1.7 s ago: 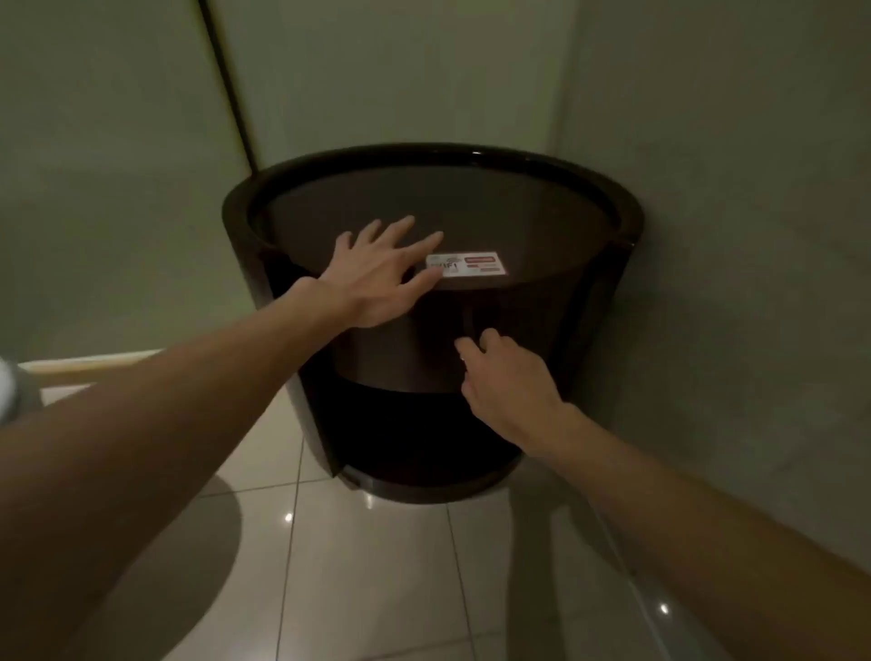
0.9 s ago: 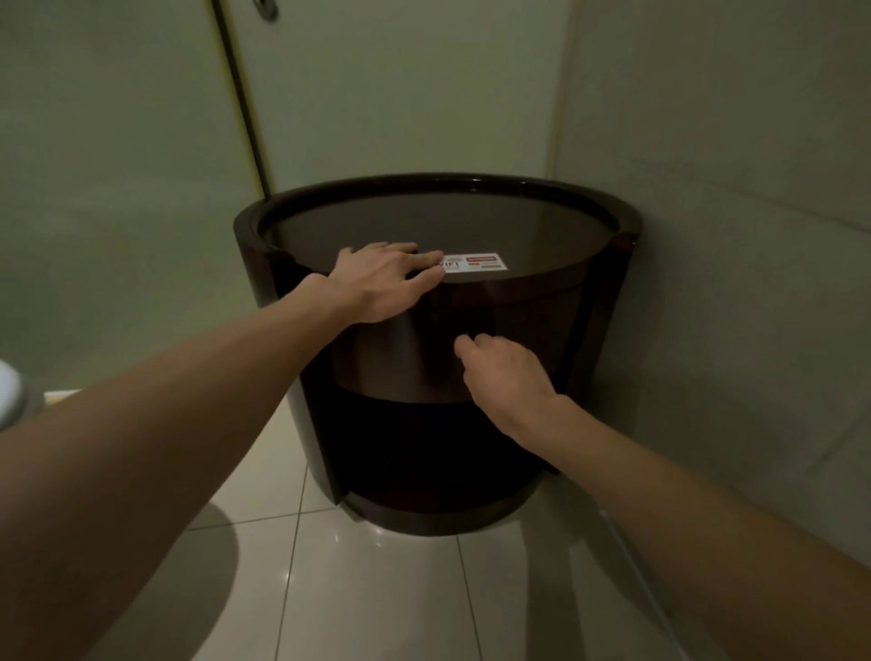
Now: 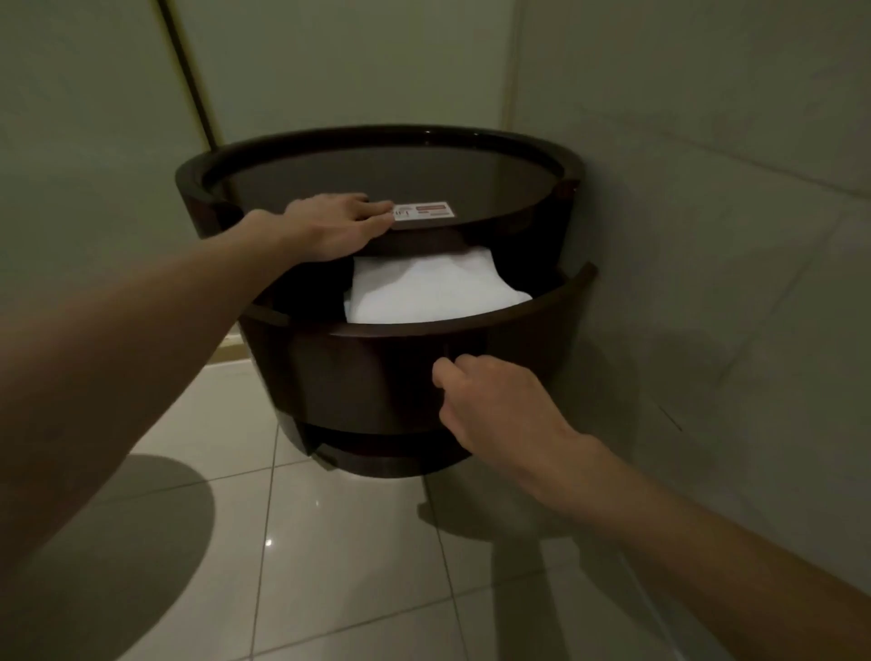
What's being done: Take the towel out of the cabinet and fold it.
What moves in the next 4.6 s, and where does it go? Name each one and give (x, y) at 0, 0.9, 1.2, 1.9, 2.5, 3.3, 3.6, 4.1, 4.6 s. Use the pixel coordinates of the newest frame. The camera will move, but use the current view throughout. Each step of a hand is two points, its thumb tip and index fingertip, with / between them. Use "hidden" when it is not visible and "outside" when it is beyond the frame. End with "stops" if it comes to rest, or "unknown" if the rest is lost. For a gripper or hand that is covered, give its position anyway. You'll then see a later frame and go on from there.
dark wooden curved drawer: (415, 361) (416, 401) (418, 401) (414, 390) stops
white folded towel: (429, 289) (429, 289) (429, 289) (429, 289) (422, 305) (409, 303) (408, 300) (467, 184) (416, 18)
right hand: (436, 391)/(430, 383) (453, 437)/(445, 417) (440, 434)/(437, 416) (421, 315)/(408, 293) (433, 349)/(395, 305) (434, 341)/(407, 267) (440, 310)/(418, 281) (466, 126)/(458, 105) outside

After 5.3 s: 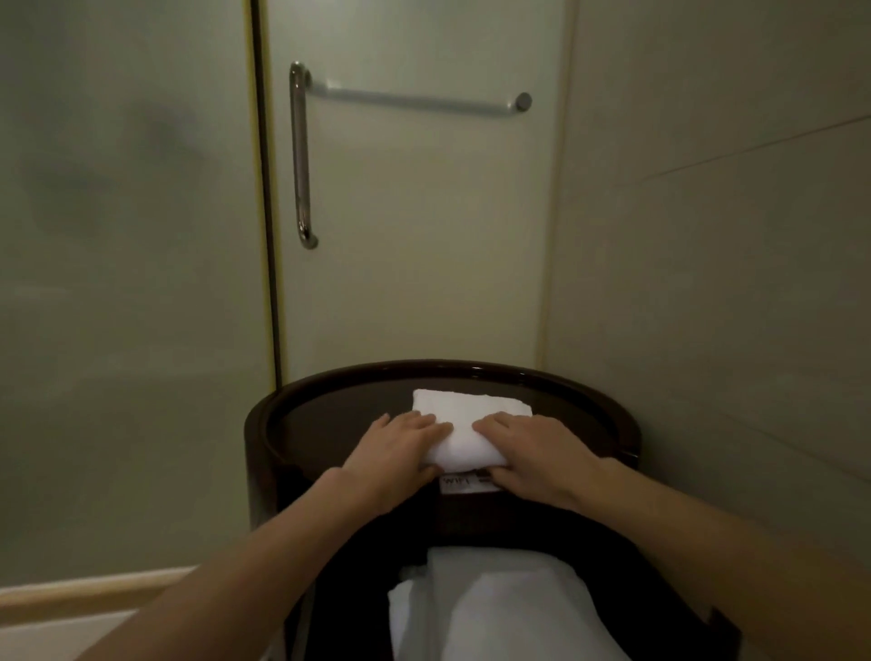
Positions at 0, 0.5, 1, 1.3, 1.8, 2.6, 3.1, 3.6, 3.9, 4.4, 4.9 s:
white folded towel: (467, 429) (481, 435) (501, 460) stops
white folded towel: (514, 609) (514, 609) (513, 640) (509, 640) (510, 638) (517, 581) (507, 449) (478, 289) (474, 409) (489, 414) (486, 428)
white folded towel: (407, 620) (407, 620) (407, 620) (407, 620) (407, 620) (407, 620) (407, 620) (407, 620) (407, 620) (407, 620) (487, 636)
left hand: (443, 462)/(451, 415) (456, 482)/(467, 421) outside/(522, 642) outside/(528, 634) outside/(506, 642) (491, 560)/(497, 517) (477, 394)/(483, 358) (448, 304)/(460, 260) (459, 445)/(467, 387) (478, 473)/(482, 393) (482, 486)/(491, 404)
right hand: (485, 465)/(470, 424) (489, 493)/(462, 449) outside/(515, 640) outside/(511, 637) outside/(512, 621) (530, 563)/(514, 518) (542, 399)/(534, 378) (496, 295)/(498, 269) (494, 440)/(487, 407) (494, 601)/(471, 571) outside

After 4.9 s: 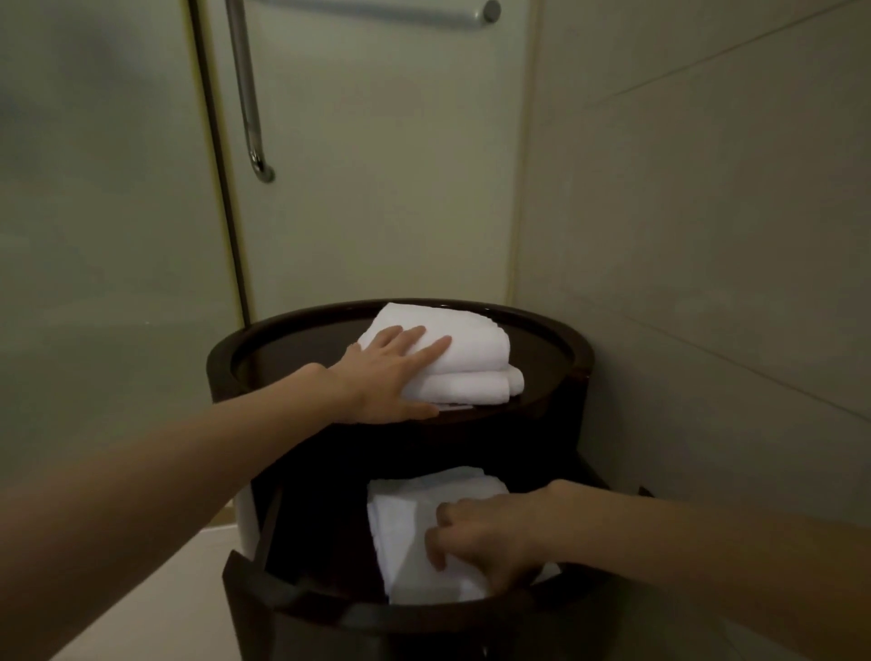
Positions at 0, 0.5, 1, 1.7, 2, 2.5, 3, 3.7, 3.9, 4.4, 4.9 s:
white folded towel: (442, 534) (427, 533) (444, 491) (506, 309) (486, 180) (419, 297) (424, 292) (442, 312) stops
left hand: (436, 406)/(447, 331) (405, 390)/(444, 335) (420, 381)/(446, 338) (430, 339)/(441, 353) (433, 376)/(443, 340) (434, 371)/(444, 331) (410, 335)/(409, 259) (433, 364)/(433, 304) (432, 366)/(433, 304) (420, 399)/(426, 329) (435, 551)/(453, 451)
right hand: (479, 579)/(435, 553) (468, 568)/(435, 525) (454, 451)/(430, 437) (509, 223)/(495, 217) (503, 107)/(506, 83) (447, 317)/(433, 290) (446, 302)/(432, 285) (448, 371)/(440, 301) (454, 369)/(441, 298) (469, 416)/(451, 345) (475, 522)/(457, 451)

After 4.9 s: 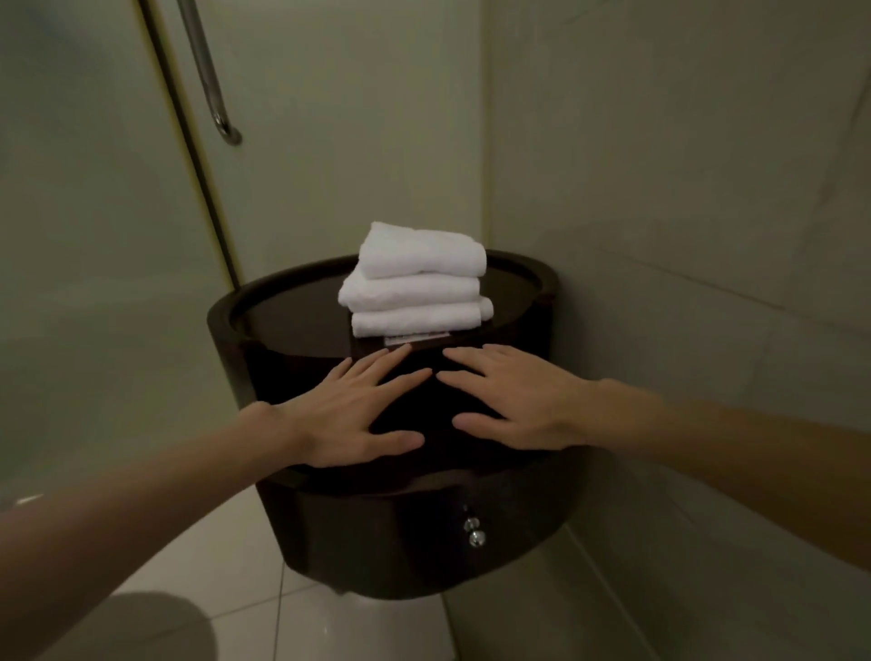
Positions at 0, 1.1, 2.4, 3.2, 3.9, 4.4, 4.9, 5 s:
dark wooden curved drawer: (419, 515) (417, 486) (402, 415) (399, 407) stops
white folded towel: (419, 319) (419, 319) (419, 319) (419, 319) (417, 308) (416, 298) (411, 258) (410, 238)
white folded towel: (412, 289) (412, 289) (412, 289) (412, 289) (421, 286) (417, 278) (417, 238) (415, 203)
white folded towel: (422, 253) (422, 253) (422, 253) (422, 253) (418, 246) (418, 245) (418, 213) (415, 177)
left hand: (420, 439)/(431, 367) (401, 379)/(386, 343) (399, 391)/(387, 342) (399, 326)/(401, 256) (399, 319)/(414, 237) (401, 307)/(405, 241) (390, 261)/(401, 198) (381, 228)/(397, 164)
right hand: (450, 415)/(435, 367) (469, 450)/(441, 363) (443, 383)/(445, 354) (447, 314)/(430, 240) (437, 313)/(430, 237) (440, 304)/(433, 238) (425, 258)/(429, 213) (427, 224)/(426, 178)

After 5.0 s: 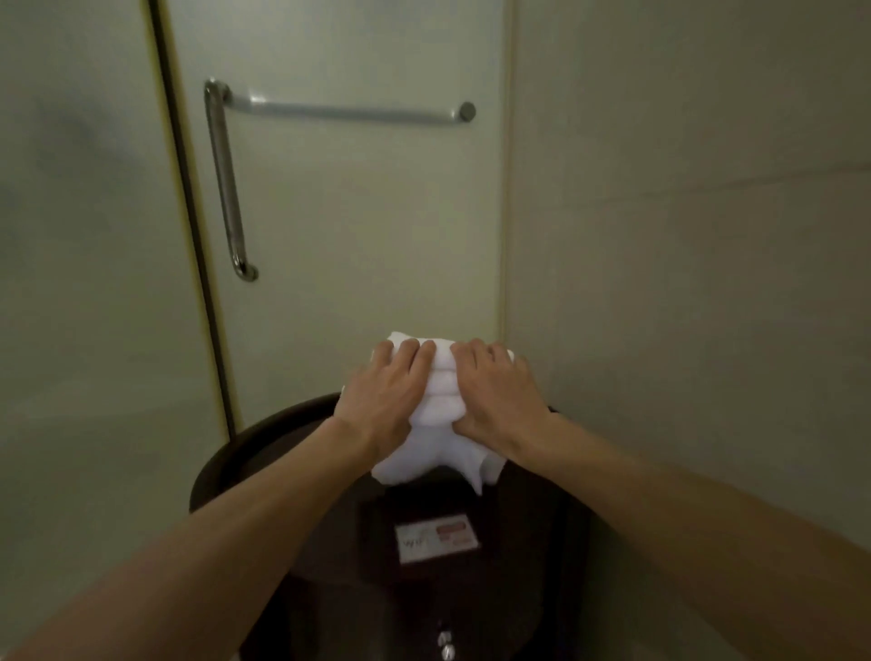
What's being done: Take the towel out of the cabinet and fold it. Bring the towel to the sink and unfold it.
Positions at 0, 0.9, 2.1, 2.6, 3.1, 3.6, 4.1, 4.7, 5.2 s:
white folded towel: (438, 439) outside hidden hidden hidden hidden hidden hidden hidden
white folded towel: (441, 383) outside hidden hidden hidden hidden hidden hidden hidden
white folded towel: (442, 353) outside hidden hidden hidden hidden hidden hidden hidden
left hand: (402, 409)/(424, 342) outside unknown
right hand: (455, 411)/(455, 358) outside unknown

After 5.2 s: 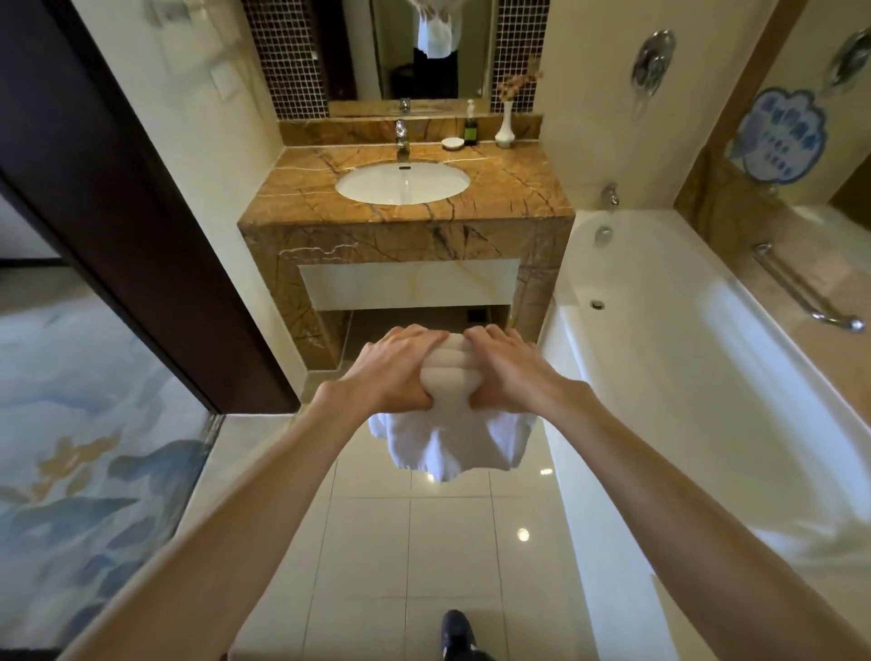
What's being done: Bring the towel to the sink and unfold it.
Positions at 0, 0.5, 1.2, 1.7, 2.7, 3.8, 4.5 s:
white folded towel: (450, 425) (433, 355) (451, 283) (475, 245) (469, 187) (494, 150) (501, 126)
white folded towel: (450, 360) (430, 302) (453, 243) (475, 211) (472, 159) (495, 129) (506, 104)
white folded towel: (453, 342) (433, 287) (455, 232) (477, 200) (474, 151) (498, 122) (508, 96)
left hand: (432, 398)/(446, 332) (417, 331)/(426, 281) (438, 264)/(449, 227) (466, 228)/(471, 197) (462, 170)/(468, 148) (486, 137)/(493, 120) (495, 114)/(505, 92)
right hand: (467, 401)/(464, 342) (445, 337)/(442, 288) (462, 269)/(466, 237) (484, 235)/(484, 206) (478, 178)/(479, 153) (499, 141)/(501, 124) (507, 115)/(512, 98)

